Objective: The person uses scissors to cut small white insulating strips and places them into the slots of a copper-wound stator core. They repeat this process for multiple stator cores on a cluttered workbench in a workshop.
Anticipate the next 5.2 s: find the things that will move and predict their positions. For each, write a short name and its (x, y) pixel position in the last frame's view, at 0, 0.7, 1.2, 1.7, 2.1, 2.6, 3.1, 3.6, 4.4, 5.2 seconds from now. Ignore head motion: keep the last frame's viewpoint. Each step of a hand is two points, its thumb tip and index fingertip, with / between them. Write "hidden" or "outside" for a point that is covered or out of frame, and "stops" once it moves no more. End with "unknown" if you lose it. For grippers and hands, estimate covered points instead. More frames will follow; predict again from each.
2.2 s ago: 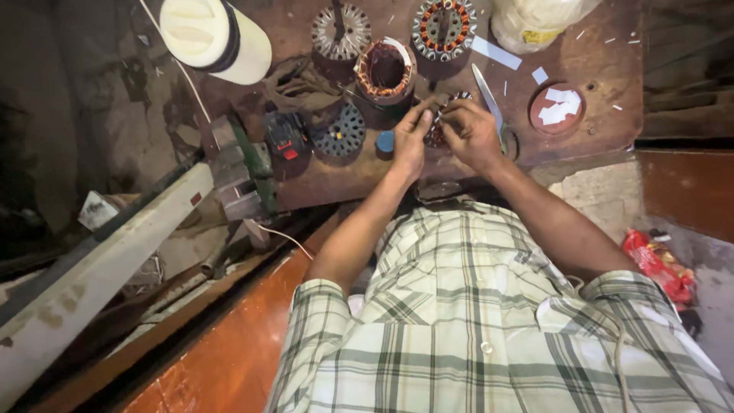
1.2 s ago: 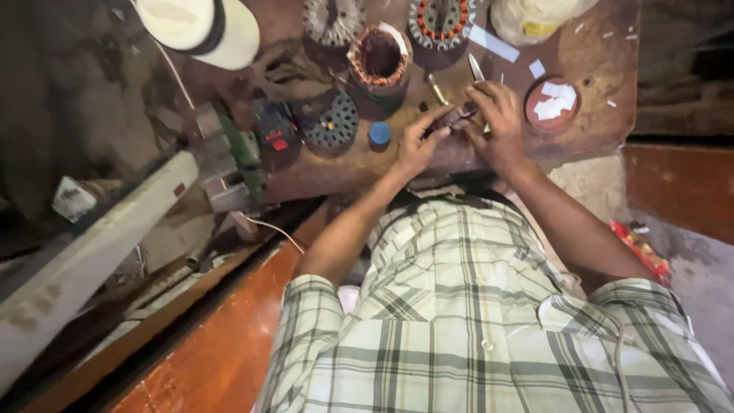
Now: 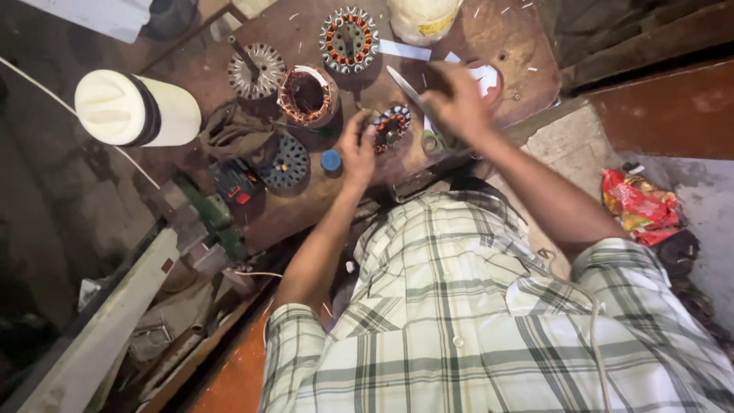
small copper-wound stator core with shaft: (390, 128) (379, 144) (379, 144) (379, 144) (379, 144) (379, 144) (378, 137) (370, 131) (385, 136) (376, 127)
green-handled scissors: (420, 106) (416, 106) (411, 133) (402, 137) (424, 121) (381, 110) stops
small white insulating strip: hidden (389, 114) (377, 102) (383, 109) (381, 114) (387, 120) (392, 123) hidden hidden hidden
left hand: (374, 127)/(371, 112) (391, 117)/(386, 101) (376, 108)/(373, 97) (379, 115)/(376, 104) (380, 113)/(379, 103) (385, 117)/(388, 108) (368, 129)/(368, 118) (370, 121)/(375, 110) (396, 149)/(384, 120) (358, 115)/(362, 106)
right hand: (427, 106)/(433, 76) (429, 124)/(419, 102) (420, 168)/(419, 121) (410, 178)/(404, 121) (446, 142)/(433, 112) (396, 133)/(392, 121) (398, 129)/(400, 123) (379, 127)/(379, 119) (411, 143)/(401, 122) (475, 91)/(476, 81)

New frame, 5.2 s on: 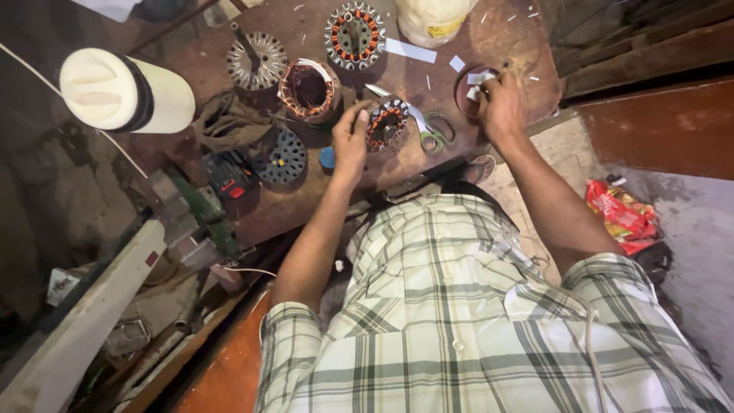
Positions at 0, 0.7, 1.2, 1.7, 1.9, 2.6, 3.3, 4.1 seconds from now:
small copper-wound stator core with shaft: (385, 124) (394, 140) (394, 140) (394, 140) (394, 140) (394, 140) (389, 123) (401, 130)
green-handled scissors: (415, 117) (423, 122) (419, 144) (442, 124) (427, 118) stops
small white insulating strip: hidden (384, 101) (393, 105) (385, 112) (400, 122) (405, 118) (385, 115) hidden
left hand: (365, 112)/(369, 103) (382, 107)/(381, 94) (387, 111)/(386, 100) (388, 114)/(389, 100) (400, 125)/(399, 99) (398, 128)/(396, 113) (375, 114)/(381, 101) (392, 126)/(393, 112)
right hand: (481, 96)/(483, 86) (439, 142)/(444, 116) (408, 175)/(406, 117) (437, 151)/(434, 109) (423, 139)/(421, 116) (410, 121)/(409, 117) (393, 118)/(395, 115) (405, 125)/(403, 94)

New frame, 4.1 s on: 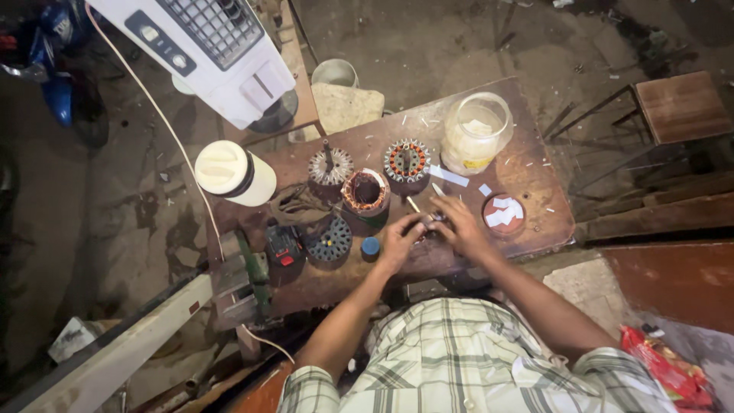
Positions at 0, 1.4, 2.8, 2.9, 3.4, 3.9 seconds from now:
small copper-wound stator core with shaft: (430, 225) (415, 222) (372, 225) stops
green-handled scissors: (442, 195) (442, 195) (476, 225) (489, 224) (576, 227) (569, 227)
left hand: (422, 224)/(424, 213) (404, 212)/(399, 200) (438, 227)/(439, 222) (442, 226)/(442, 221) (484, 211)/(493, 197) (483, 211)/(484, 202)
right hand: (434, 223)/(434, 199) (502, 214)/(501, 205) (450, 281)/(457, 234) (454, 279)/(463, 235) (512, 270)/(536, 245) (496, 275)/(517, 245)

